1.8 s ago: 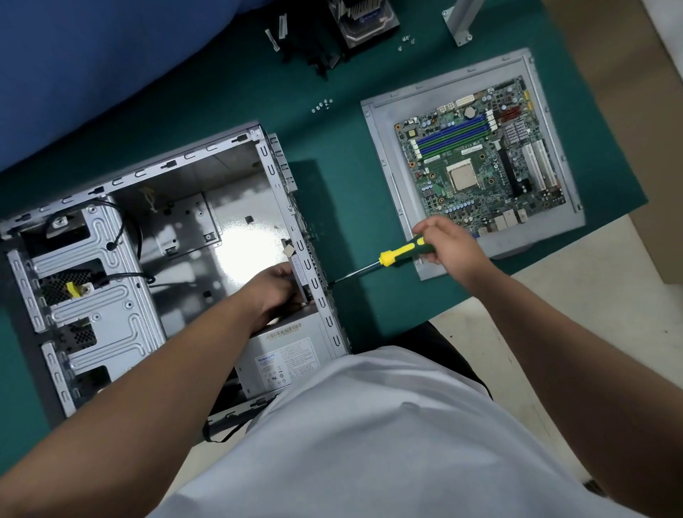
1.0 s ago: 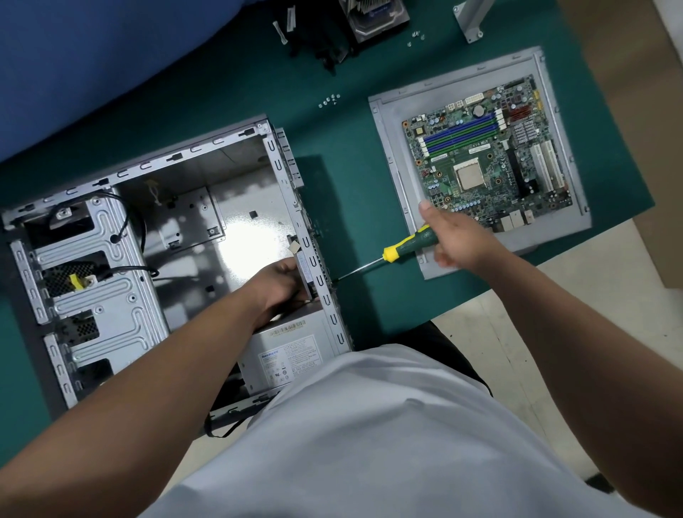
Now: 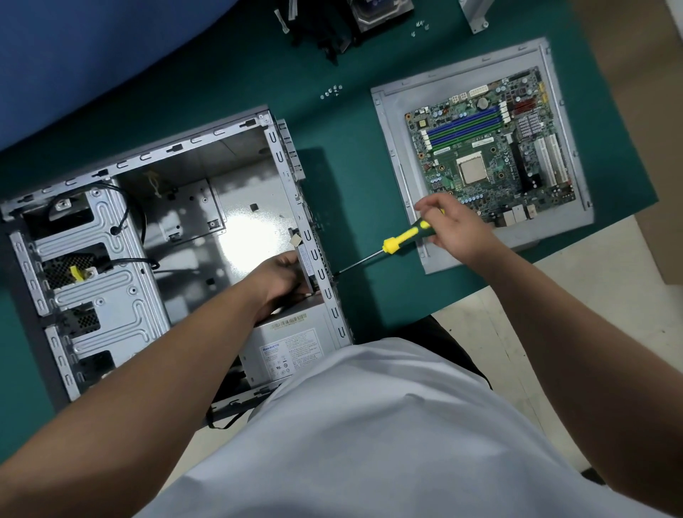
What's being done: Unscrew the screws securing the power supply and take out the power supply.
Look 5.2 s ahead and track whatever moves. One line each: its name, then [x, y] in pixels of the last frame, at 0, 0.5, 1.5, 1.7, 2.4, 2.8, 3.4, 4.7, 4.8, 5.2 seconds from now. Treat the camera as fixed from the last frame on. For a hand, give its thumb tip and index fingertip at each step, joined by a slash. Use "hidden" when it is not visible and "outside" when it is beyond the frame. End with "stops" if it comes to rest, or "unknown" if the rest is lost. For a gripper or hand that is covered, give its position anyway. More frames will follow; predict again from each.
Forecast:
yellow and green screwdriver: [395, 245] [397, 246] [395, 246] [397, 250] [397, 248] [395, 245] [395, 207] [373, 227] stops
right hand: [428, 209]/[417, 212] [426, 220]/[418, 223] [432, 231]/[419, 222] [423, 209]/[422, 232] [422, 214]/[422, 232] [414, 230]/[418, 223] [410, 222]/[422, 212] [334, 276]/[333, 277] stops

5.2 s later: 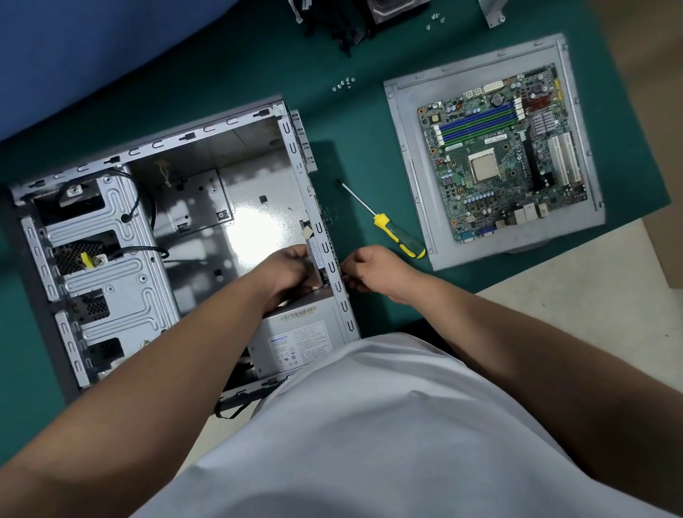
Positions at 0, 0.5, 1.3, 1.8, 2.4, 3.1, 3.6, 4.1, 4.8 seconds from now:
short black port cable with white tag: hidden hidden hidden hidden hidden hidden [254, 224] [249, 225] [269, 234]
small silver screw: hidden hidden [351, 242] [370, 144] [352, 81] [350, 77] hidden hidden hidden
left hand: [312, 275]/[327, 270] [315, 275]/[329, 270] [311, 271]/[326, 270] [302, 275]/[320, 273] [308, 277]/[326, 265] [301, 279]/[321, 268] [248, 226]/[249, 227] [238, 244]/[252, 243] [248, 247]/[255, 246]
right hand: [343, 267]/[344, 275] [345, 270]/[343, 271] [360, 244]/[351, 242] [377, 142]/[377, 141] [366, 81]/[357, 81] [357, 150]/[359, 142] [306, 178]/[296, 169] [263, 199]/[259, 202] [290, 220]/[300, 225]

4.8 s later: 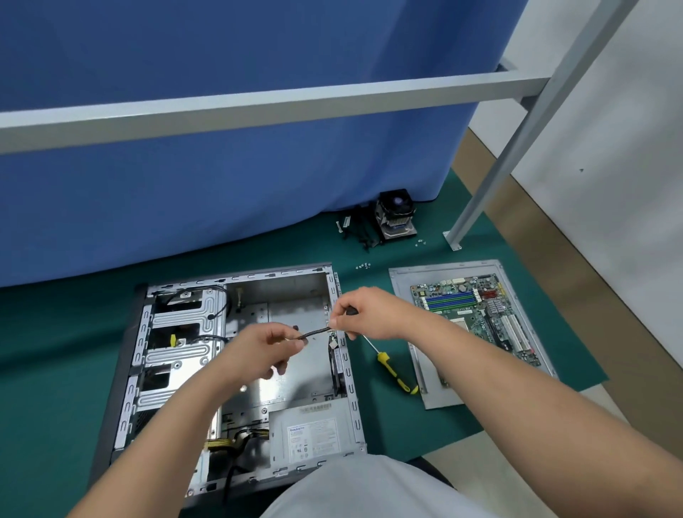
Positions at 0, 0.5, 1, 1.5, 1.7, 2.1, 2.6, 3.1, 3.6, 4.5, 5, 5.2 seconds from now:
yellow and green screwdriver: [384, 359] [384, 359] [384, 359] [384, 359] [384, 359] [384, 359] [384, 359] [384, 359] [384, 359] [384, 359] [420, 324] [418, 326]
short black port cable with white tag: [315, 332] [306, 313] [310, 350] [308, 306] [307, 308] [303, 313] [302, 326] [351, 239] [362, 227] stops
left hand: [298, 339]/[302, 340] [288, 292]/[302, 294] [300, 308]/[304, 313] [272, 269]/[294, 270] [262, 263]/[284, 266] [262, 268]/[277, 270] [266, 286]/[278, 284] [270, 249]/[271, 248] [267, 262]/[263, 278] [284, 267]/[278, 270] [250, 327]/[251, 288] [242, 341]/[241, 306]
right hand: [331, 324]/[336, 328] [319, 322]/[330, 338] [322, 352]/[321, 358] [332, 327]/[330, 325] [330, 327]/[329, 326] [326, 332]/[324, 333] [333, 341]/[329, 341] [375, 267]/[373, 263] [375, 238]/[376, 237] [387, 369]/[387, 355] [425, 333]/[427, 321] [424, 336]/[427, 323]

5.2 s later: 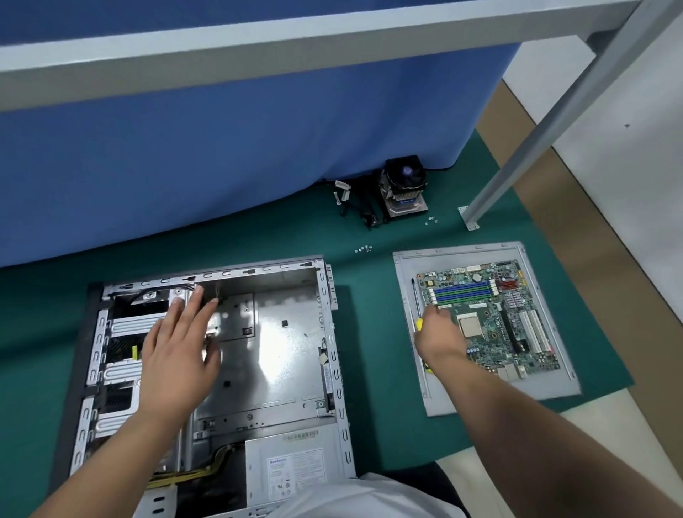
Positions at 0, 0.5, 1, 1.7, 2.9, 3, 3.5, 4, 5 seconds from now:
open metal computer case: [213, 382] [221, 382] [227, 385] [250, 349] [272, 328] [273, 328] [271, 329] [271, 329] [281, 338]
black power lead with white label: hidden hidden outside outside outside outside [113, 320] [142, 300] [142, 300]
left hand: [214, 348]/[213, 307] [210, 374]/[194, 322] [180, 420]/[167, 346] [182, 327]/[223, 274] [148, 354]/[142, 294] [160, 340]/[144, 292] [154, 322]/[116, 323] [167, 339]/[126, 314] [203, 373]/[194, 342]
right hand: [426, 334]/[430, 318] [302, 295]/[301, 252] [326, 277]/[306, 260] [376, 335]/[371, 321] [370, 321]/[364, 307] [369, 321]/[364, 307] [366, 317]/[365, 307] [354, 312]/[362, 296] [361, 318]/[367, 293]

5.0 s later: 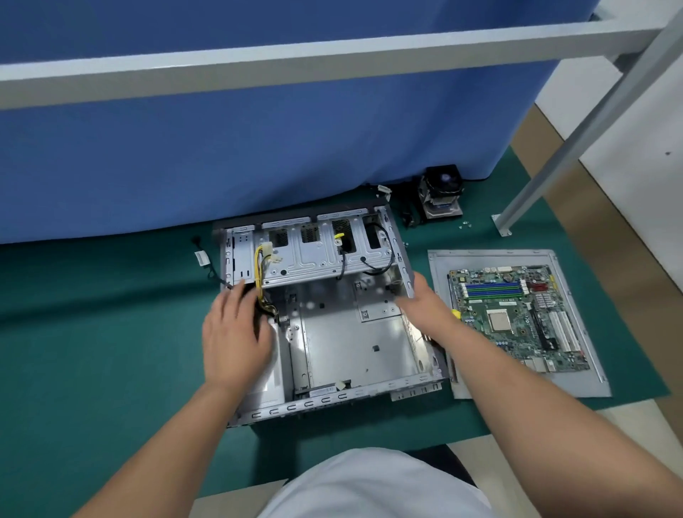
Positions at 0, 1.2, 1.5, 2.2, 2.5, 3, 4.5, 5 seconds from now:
yellow and green screwdriver: [456, 314] [442, 323] [313, 456] [296, 506] [296, 496] [290, 496] [288, 511] [287, 512]
left hand: [265, 321]/[258, 297] [290, 336]/[289, 321] [280, 382]/[296, 369] [279, 439]/[285, 431] [280, 428]/[285, 418] [278, 422]/[283, 417] [299, 460]/[285, 467] [299, 462]/[291, 462]
right hand: [400, 292]/[406, 275] [439, 348]/[422, 347] [315, 461]/[302, 479] [292, 506]/[288, 502] [294, 496]/[289, 491] [288, 494]/[282, 494] outside outside

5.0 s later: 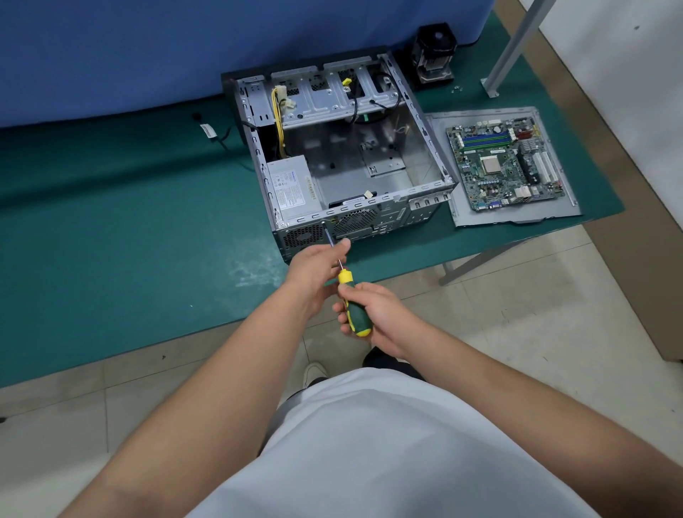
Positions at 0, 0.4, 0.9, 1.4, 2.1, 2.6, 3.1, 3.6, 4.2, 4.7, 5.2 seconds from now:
yellow and green screwdriver: [346, 279] [345, 280] [344, 282] [350, 283] [375, 197] [407, 130] [467, 86] [424, 100] [420, 102] [454, 97] [368, 194]
small silver screw: [324, 225] [324, 225] [326, 228] [327, 230] [344, 200] [383, 143] [450, 97] [416, 107] hidden hidden hidden
left hand: [348, 250]/[340, 253] [338, 257]/[338, 249] [332, 224]/[332, 228] [326, 229]/[330, 231] [345, 207]/[340, 208] [385, 150]/[378, 148] [372, 76]/[362, 61] [356, 86]/[351, 69] [355, 88]/[351, 70] [363, 74]/[355, 67] [325, 147]/[334, 146]
right hand: [336, 289]/[339, 295] [346, 283]/[330, 299] [344, 287]/[334, 299] [342, 293]/[350, 295] [350, 200]/[347, 205] [382, 146]/[386, 143] [450, 100]/[450, 100] [417, 107]/[418, 113] [416, 106]/[416, 115] [438, 100]/[439, 110] [360, 203]/[364, 211]

